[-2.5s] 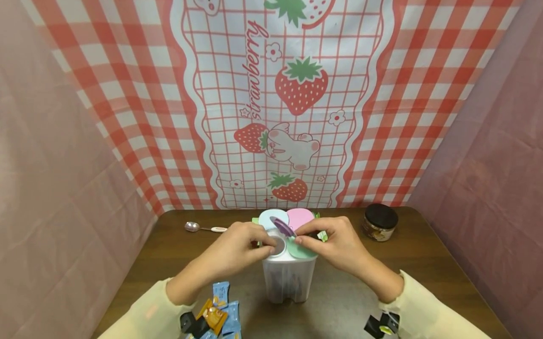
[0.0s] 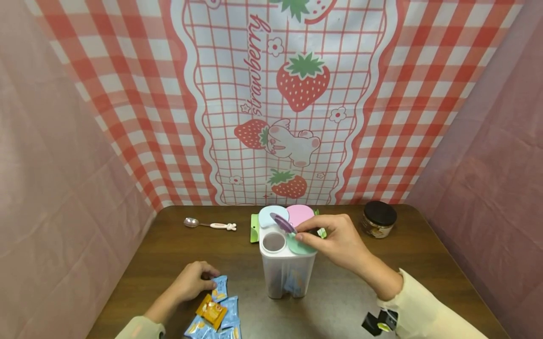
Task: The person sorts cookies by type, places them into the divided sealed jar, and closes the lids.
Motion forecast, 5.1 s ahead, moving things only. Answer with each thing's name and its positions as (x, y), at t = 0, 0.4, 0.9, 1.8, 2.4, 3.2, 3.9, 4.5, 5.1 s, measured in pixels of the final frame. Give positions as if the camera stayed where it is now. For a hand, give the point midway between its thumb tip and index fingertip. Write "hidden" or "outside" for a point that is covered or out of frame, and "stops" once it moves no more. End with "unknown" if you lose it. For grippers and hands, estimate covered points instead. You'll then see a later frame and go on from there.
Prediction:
blue cookie packet: (220, 287) (219, 286) (218, 285) (228, 242) (256, 228) (275, 236) hidden hidden hidden
left hand: (219, 281) (216, 279) (215, 277) (220, 237) (244, 223) (269, 231) (275, 241) (247, 247) (213, 282)

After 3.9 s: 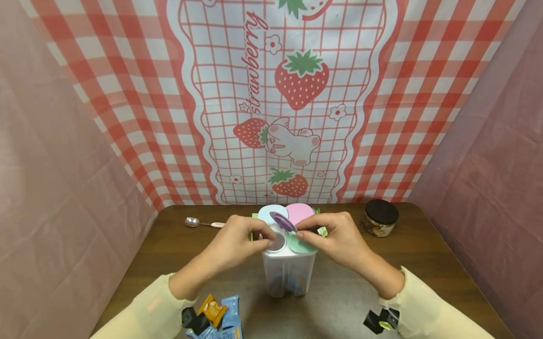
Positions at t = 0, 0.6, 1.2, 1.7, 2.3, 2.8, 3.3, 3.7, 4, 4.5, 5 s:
orange cookie packet: (213, 310) (213, 310) (213, 310) (213, 310) (213, 311) (213, 307) (211, 298) (209, 274) (213, 253) (245, 228) (270, 232)
left hand: (274, 241) (246, 247) (213, 282) (211, 297) (214, 299) (212, 299) (211, 294) (205, 266) (207, 246) (236, 218) (264, 221)

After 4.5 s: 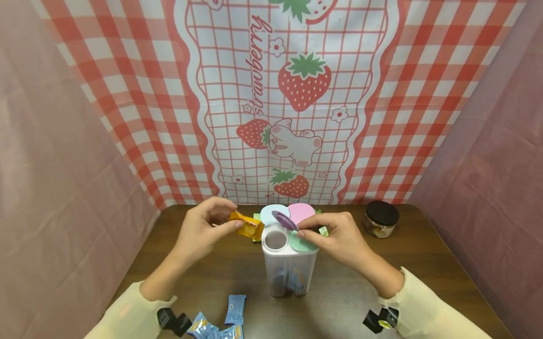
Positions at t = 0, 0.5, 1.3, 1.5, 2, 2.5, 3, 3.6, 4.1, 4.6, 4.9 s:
orange cookie packet: (249, 226) (273, 231) (277, 240) (277, 242) (280, 239) (286, 257) (293, 277) stops
left hand: (239, 217) (266, 220) (276, 232) (279, 237) (277, 244) (275, 244) (241, 253) (207, 297) (205, 312) (207, 320) (206, 320)

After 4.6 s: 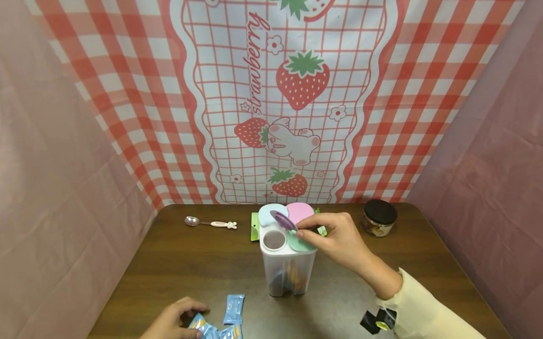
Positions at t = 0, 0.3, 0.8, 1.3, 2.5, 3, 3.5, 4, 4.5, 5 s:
blue cookie packet: (204, 328) (203, 328) (202, 322) (201, 313) (247, 243) (268, 234) (274, 237) (276, 238) (279, 239) hidden
left hand: (205, 321) (204, 321) (201, 315) (198, 302) (237, 233) (260, 224) (270, 228) (275, 232) (277, 241) (272, 242)

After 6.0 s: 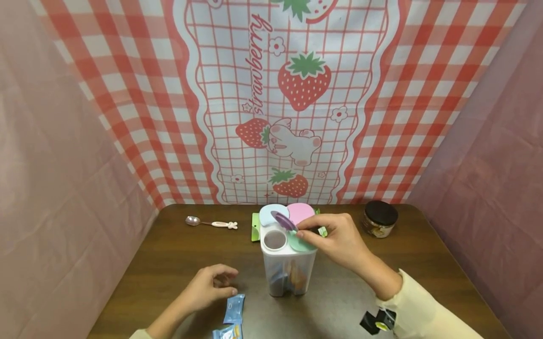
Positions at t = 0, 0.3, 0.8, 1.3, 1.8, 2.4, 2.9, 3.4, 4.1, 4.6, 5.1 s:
blue cookie packet: (234, 309) (234, 309) (234, 310) (234, 305) (233, 303) (228, 288) (234, 255) (254, 232) (274, 236) (277, 241) hidden
left hand: (237, 282) (237, 289) (237, 295) (237, 296) (235, 298) (227, 280) (228, 248) (245, 226) (269, 230) (275, 237) (276, 242)

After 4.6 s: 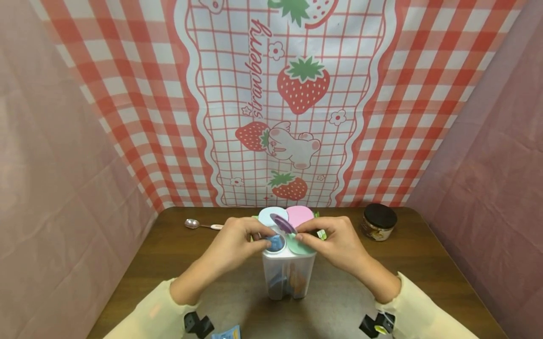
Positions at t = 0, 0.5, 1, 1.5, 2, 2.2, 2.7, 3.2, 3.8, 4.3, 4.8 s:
blue cookie packet: (227, 333) (227, 333) (227, 333) (227, 333) (227, 333) (227, 333) (230, 333) (230, 329) (226, 323) (229, 288) (240, 238)
left hand: (274, 239) (275, 244) (261, 244) (237, 279) (232, 312) (232, 320) (231, 328) (231, 323) (228, 314) (229, 282) (237, 235)

